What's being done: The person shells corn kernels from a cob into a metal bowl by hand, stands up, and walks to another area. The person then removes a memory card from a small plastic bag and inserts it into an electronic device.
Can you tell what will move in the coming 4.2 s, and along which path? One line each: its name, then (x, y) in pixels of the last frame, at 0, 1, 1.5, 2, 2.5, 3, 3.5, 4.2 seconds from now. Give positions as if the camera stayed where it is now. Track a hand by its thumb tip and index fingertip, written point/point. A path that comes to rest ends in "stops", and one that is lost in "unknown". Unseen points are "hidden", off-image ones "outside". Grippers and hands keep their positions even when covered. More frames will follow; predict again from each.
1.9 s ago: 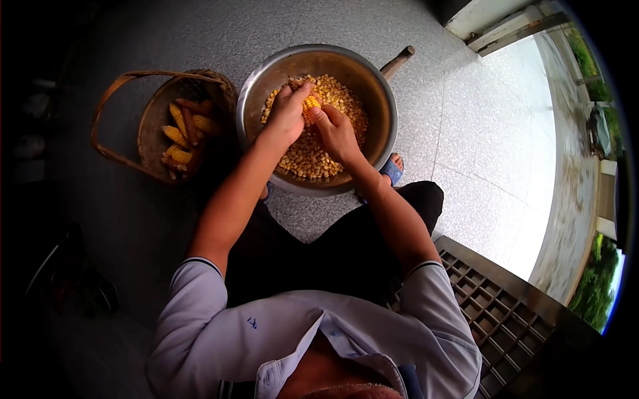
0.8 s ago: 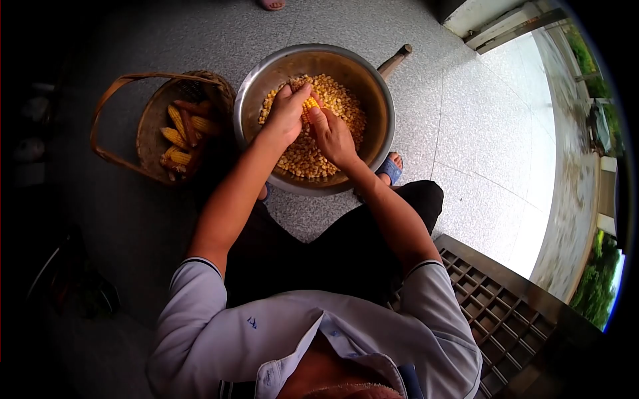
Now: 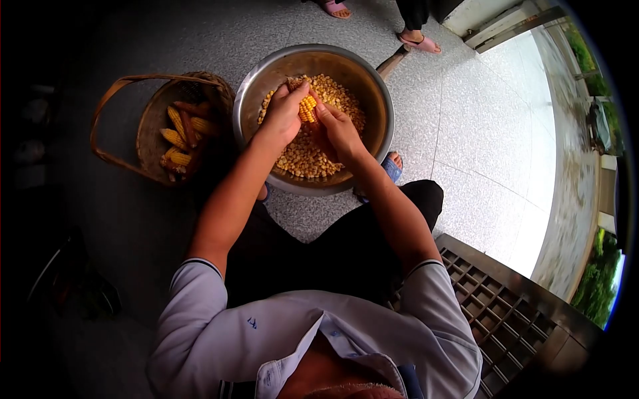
right hand: (321, 106)/(308, 112) (318, 103)/(305, 100) (316, 107)/(307, 111) (310, 109)/(307, 105) (326, 103)/(313, 109) (317, 107)/(305, 109) (313, 106)/(306, 112) (308, 114)/(309, 103)

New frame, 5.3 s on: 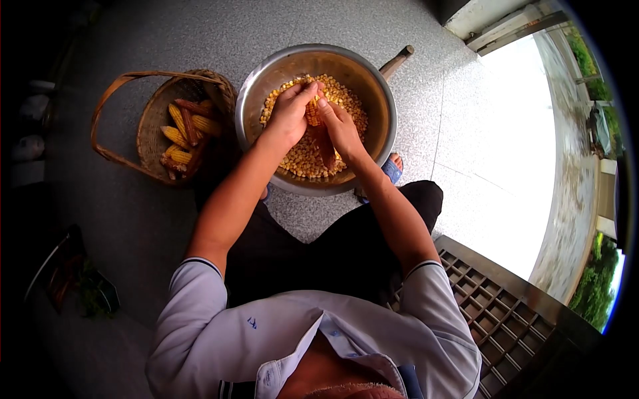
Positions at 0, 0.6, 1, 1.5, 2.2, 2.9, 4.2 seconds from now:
corn cob with red core: (318, 124) (316, 123) (319, 123) (316, 122) (317, 116) (325, 107) (326, 105)
left hand: (311, 83)/(320, 84) (302, 81)/(313, 82) (311, 83)/(321, 83) (303, 81)/(315, 81) (299, 73)/(317, 71) (316, 91)/(312, 75) (314, 95)/(320, 87)
right hand: (321, 102)/(313, 111) (315, 112)/(307, 104) (322, 105)/(311, 107) (320, 107)/(310, 102) (306, 118)/(310, 99) (318, 111)/(317, 101) (318, 113)/(319, 104)

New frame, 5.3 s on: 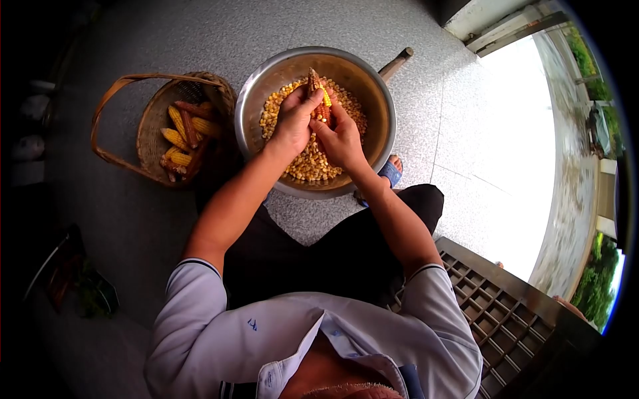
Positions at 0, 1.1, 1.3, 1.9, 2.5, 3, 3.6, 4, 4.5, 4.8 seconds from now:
left hand: (318, 92)/(325, 85) (322, 89)/(317, 82) (316, 82)/(322, 91) (317, 87)/(325, 92) (316, 88)/(314, 81) (309, 81)/(321, 79) (329, 90)/(329, 89) (314, 86)/(323, 87) (321, 80)/(325, 81) (310, 80)/(321, 82)
right hand: (311, 123)/(322, 95) (323, 119)/(334, 94) (321, 118)/(336, 87) (320, 118)/(333, 90) (316, 120)/(330, 89) (319, 121)/(332, 88) (320, 116)/(335, 87) (325, 117)/(337, 85) (315, 120)/(330, 87) (315, 120)/(331, 86)

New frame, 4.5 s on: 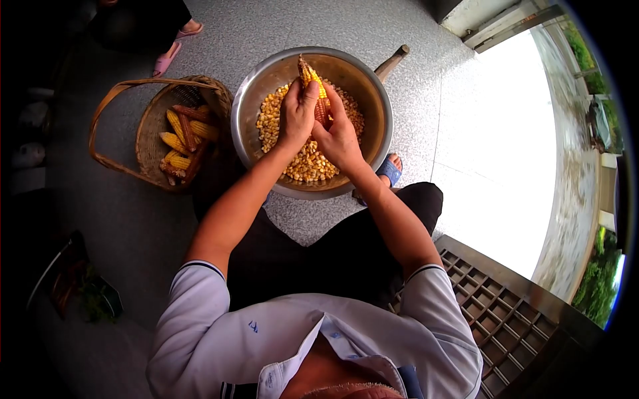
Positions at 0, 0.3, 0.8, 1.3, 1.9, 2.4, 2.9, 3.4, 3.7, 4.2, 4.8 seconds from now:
left hand: (314, 81)/(318, 81) (303, 81)/(315, 82) (320, 84)/(327, 88) (303, 77)/(316, 87) (320, 85)/(323, 84) (300, 85)/(312, 90) (300, 82)/(311, 89) (313, 86)/(321, 85) (303, 87)/(313, 90) (293, 78)/(307, 93) (293, 77)/(310, 80)

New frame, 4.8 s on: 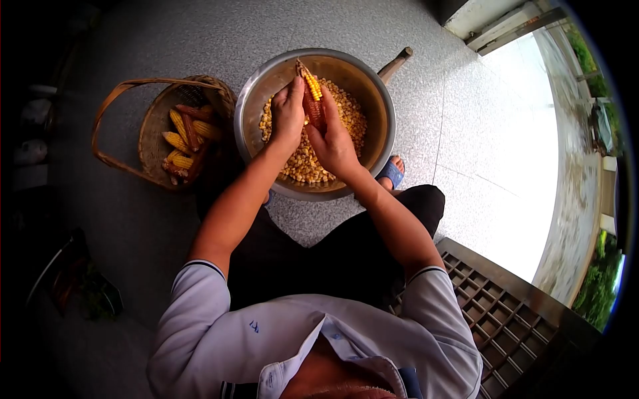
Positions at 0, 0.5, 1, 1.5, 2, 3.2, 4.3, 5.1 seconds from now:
left hand: (297, 78)/(313, 81) (318, 86)/(322, 86) (301, 83)/(315, 86) (290, 80)/(309, 84) (297, 83)/(312, 85) (291, 80)/(313, 90) (290, 79)/(310, 79) (301, 86)/(312, 87)

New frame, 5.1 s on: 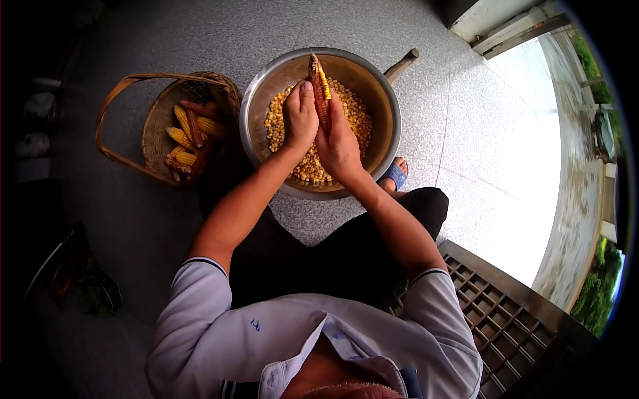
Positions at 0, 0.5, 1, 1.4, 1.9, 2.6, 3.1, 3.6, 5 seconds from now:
corn cob with red core: (321, 100) (318, 92) (322, 95) (316, 99) (320, 99) (316, 98) (323, 104) (335, 91) (342, 110)
left hand: (308, 85)/(319, 86) (314, 84)/(326, 84) (308, 83)/(322, 86) (300, 76)/(316, 77) (297, 80)/(313, 77) (296, 76)/(314, 72) (308, 77)/(320, 73) (301, 74)/(309, 72) (247, 231)/(238, 208)
right hand: (317, 126)/(334, 91) (318, 127)/(325, 89) (321, 122)/(330, 86) (321, 128)/(325, 92) (327, 128)/(323, 96) (333, 113)/(322, 122) (342, 108)/(317, 121) (350, 98)/(334, 114) (437, 226)/(447, 207)

